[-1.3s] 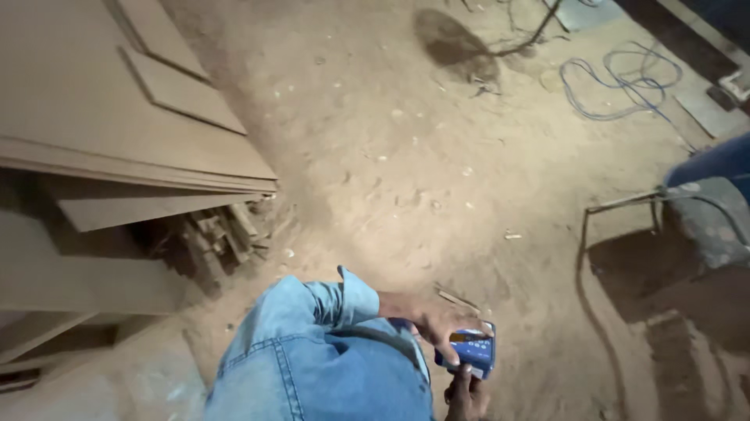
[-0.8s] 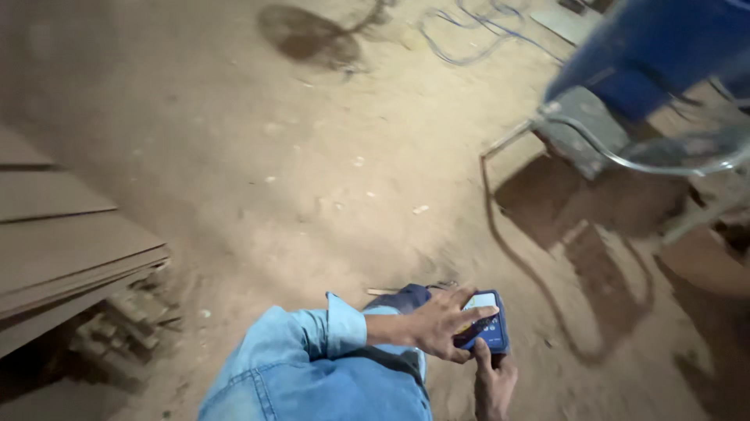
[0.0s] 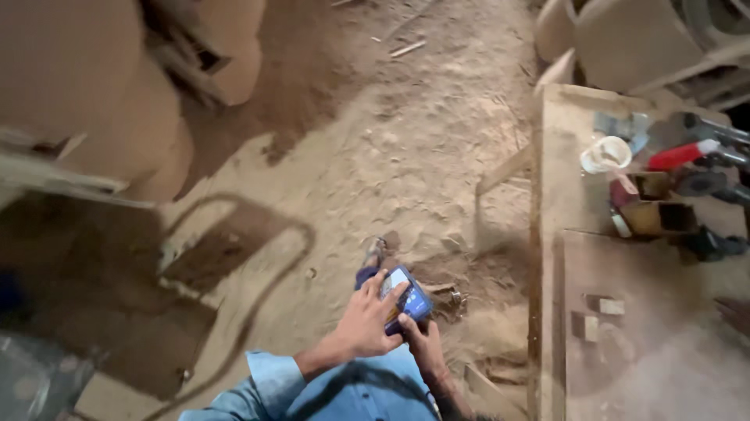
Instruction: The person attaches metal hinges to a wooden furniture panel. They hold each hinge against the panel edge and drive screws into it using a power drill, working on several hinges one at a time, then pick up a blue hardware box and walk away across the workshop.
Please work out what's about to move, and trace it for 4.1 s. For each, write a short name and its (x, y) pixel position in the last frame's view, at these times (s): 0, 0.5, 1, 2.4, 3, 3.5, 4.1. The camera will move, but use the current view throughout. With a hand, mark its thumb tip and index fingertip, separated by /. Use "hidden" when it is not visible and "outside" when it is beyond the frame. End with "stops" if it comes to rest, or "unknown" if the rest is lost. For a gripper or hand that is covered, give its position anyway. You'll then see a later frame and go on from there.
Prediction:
blue hardware box: (404, 298) (421, 75) outside outside outside outside outside
left hand: (403, 337)/(403, 284) (431, 104)/(423, 49) outside outside outside outside outside
right hand: (404, 318)/(398, 319) (423, 95)/(419, 105) outside outside outside outside outside

